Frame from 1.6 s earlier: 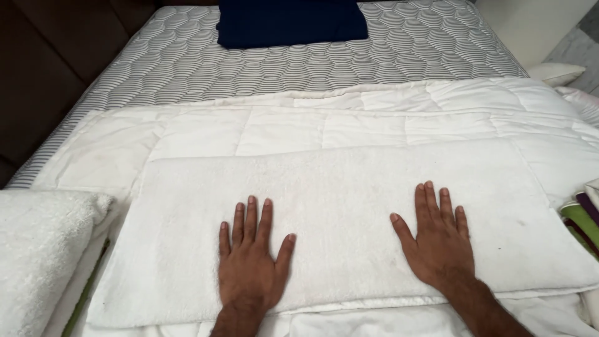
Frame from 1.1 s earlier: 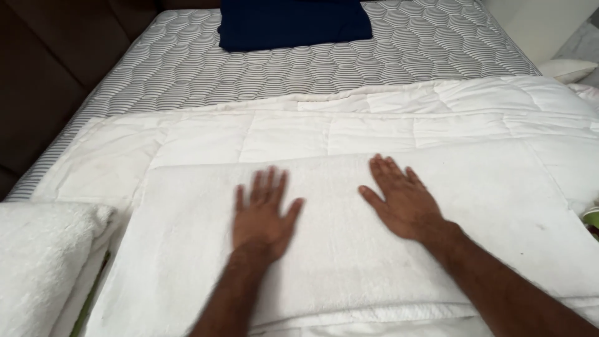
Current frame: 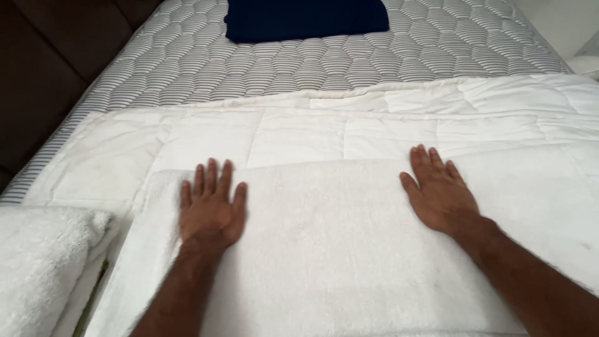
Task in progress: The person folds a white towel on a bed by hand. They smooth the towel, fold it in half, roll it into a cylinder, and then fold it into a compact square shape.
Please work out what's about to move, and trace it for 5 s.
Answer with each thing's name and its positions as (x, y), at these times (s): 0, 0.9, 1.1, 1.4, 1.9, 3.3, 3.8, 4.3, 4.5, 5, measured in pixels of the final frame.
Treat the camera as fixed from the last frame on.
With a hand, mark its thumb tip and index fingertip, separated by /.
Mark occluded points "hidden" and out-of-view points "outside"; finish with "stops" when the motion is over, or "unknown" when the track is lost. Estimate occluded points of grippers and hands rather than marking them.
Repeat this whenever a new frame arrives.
white towel with woven stripes: (356, 248) (356, 248) (356, 248) (356, 248) (356, 248) (348, 300) (339, 304) (374, 321) stops
left hand: (243, 187)/(226, 161) (204, 237)/(180, 212) (212, 267)/(176, 237) outside/(244, 290) outside/(217, 314) outside/(146, 302) (200, 330)/(183, 308) (259, 297)/(237, 247) (218, 286)/(192, 248) (297, 260)/(277, 217)
right hand: (404, 177)/(416, 151) (480, 251)/(502, 214) (488, 279)/(508, 237) (487, 334)/(493, 272) outside/(507, 303) outside outside (472, 316)/(495, 267) (507, 305)/(542, 269) (450, 275)/(455, 230)

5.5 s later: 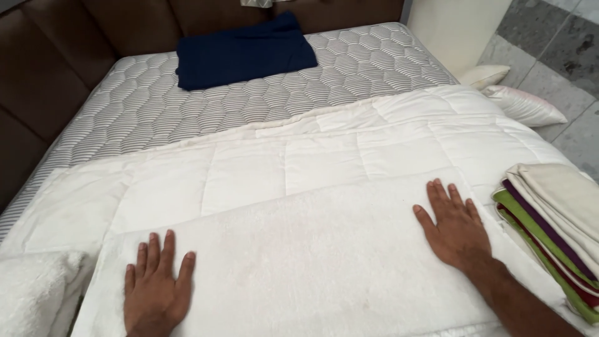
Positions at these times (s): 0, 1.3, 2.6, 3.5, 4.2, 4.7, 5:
white towel with woven stripes: (309, 271) (317, 260) (266, 289) (264, 275) (251, 280) stops
left hand: (192, 255)/(165, 233) (397, 196)/(366, 178) (307, 228)/(271, 236) (275, 203)/(261, 213) (254, 233)/(227, 224) (300, 223)/(286, 197) (293, 229)/(275, 206)
right hand: (416, 210)/(433, 183) (490, 250)/(515, 233) (298, 303)/(301, 266) (317, 286)/(328, 240) (296, 310)/(297, 258) (303, 228)/(317, 197) (309, 233)/(320, 199)

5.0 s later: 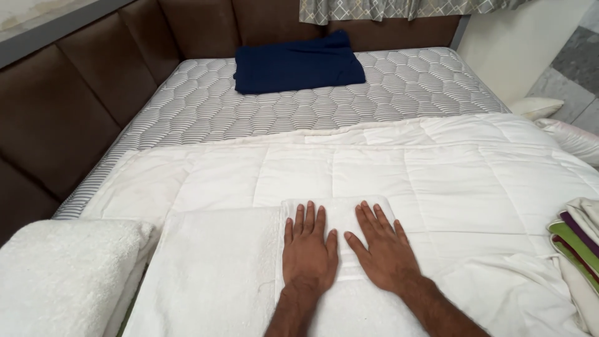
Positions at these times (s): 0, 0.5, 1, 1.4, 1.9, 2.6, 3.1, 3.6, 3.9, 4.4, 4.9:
white towel with woven stripes: (281, 274) (281, 274) (281, 274) (281, 274) (280, 276) (353, 284) (360, 279) (360, 279) (360, 279) (360, 279) (355, 295)
left hand: (335, 231)/(318, 208) (325, 256)/(312, 227) (316, 251)/(297, 222) (317, 238)/(301, 213) (296, 252)/(285, 229) (381, 266)/(361, 239) (384, 272)/(365, 238) (385, 266)/(361, 233) (392, 237)/(382, 209) (323, 245)/(313, 216) (236, 288)/(207, 288)
right hand: (348, 238)/(360, 209) (342, 284)/(355, 241) (337, 289)/(350, 253) (321, 327)/(322, 281) (377, 276)/(399, 275) (461, 287)/(491, 258) (370, 246)/(373, 217) (453, 216)/(476, 202) (409, 300)/(424, 256) (380, 333)/(381, 284) (326, 297)/(338, 250)

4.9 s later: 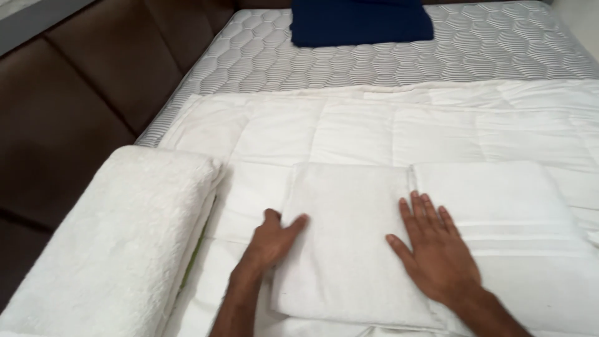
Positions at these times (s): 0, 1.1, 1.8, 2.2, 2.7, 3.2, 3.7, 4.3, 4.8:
white towel with woven stripes: (421, 239) (498, 228) (526, 230) (526, 230) (526, 230) (526, 230) (526, 230) (490, 238) (534, 231)
left hand: (306, 219)/(276, 219) (580, 218)/(515, 181) (560, 235)/(520, 194) (566, 246)/(525, 204) (533, 244)/(524, 206) (517, 216)/(497, 181) (525, 193)/(499, 159) (570, 233)/(523, 193) (548, 190)/(490, 155)
right hand: (390, 238)/(404, 199) (596, 200)/(535, 202) (493, 179)/(468, 159) (492, 179)/(486, 157) (531, 195)/(524, 172) (517, 262)/(522, 217) (515, 261)/(526, 219) (568, 246)/(560, 253) (597, 212)/(569, 197)

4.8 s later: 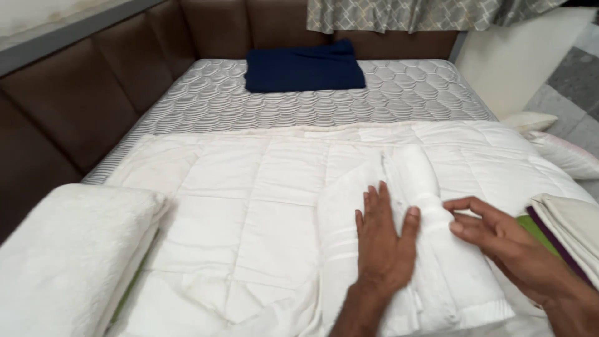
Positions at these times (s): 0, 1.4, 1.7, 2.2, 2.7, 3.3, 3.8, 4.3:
white towel with woven stripes: (402, 245) (360, 248) (368, 259) (361, 262) stops
left hand: (415, 211)/(381, 184) (275, 237)/(301, 244) (321, 253)/(300, 254) (350, 226)/(322, 198) (353, 213)/(346, 192) (349, 208)/(334, 183) (359, 220)/(343, 199) (366, 228)/(342, 206)
right hand: (455, 225)/(444, 215) (389, 225)/(422, 212) (405, 250)/(435, 247) (370, 226)/(376, 204) (375, 205)/(392, 182) (365, 217)/(393, 191) (370, 220)/(388, 197) (384, 231)/(403, 209)

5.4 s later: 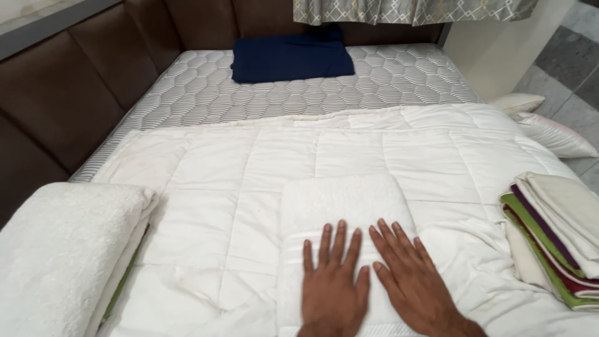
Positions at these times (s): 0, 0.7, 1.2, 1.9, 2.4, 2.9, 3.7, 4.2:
white towel with woven stripes: (351, 251) (351, 251) (351, 251) (355, 244) (360, 243) (369, 251) (294, 194) (85, 265)
left hand: (367, 267)/(356, 228) (353, 286)/(338, 244) (360, 305)/(342, 260) (336, 275)/(327, 248) (346, 249)/(329, 218) (351, 264)/(337, 226) (174, 208)/(165, 188) outside
right hand: (376, 266)/(371, 227) (398, 273)/(404, 237) (387, 293)/(390, 251) (436, 237)/(404, 250) (437, 262)/(398, 249) (464, 317)/(450, 298) (362, 211)/(357, 206) (91, 288)/(120, 286)

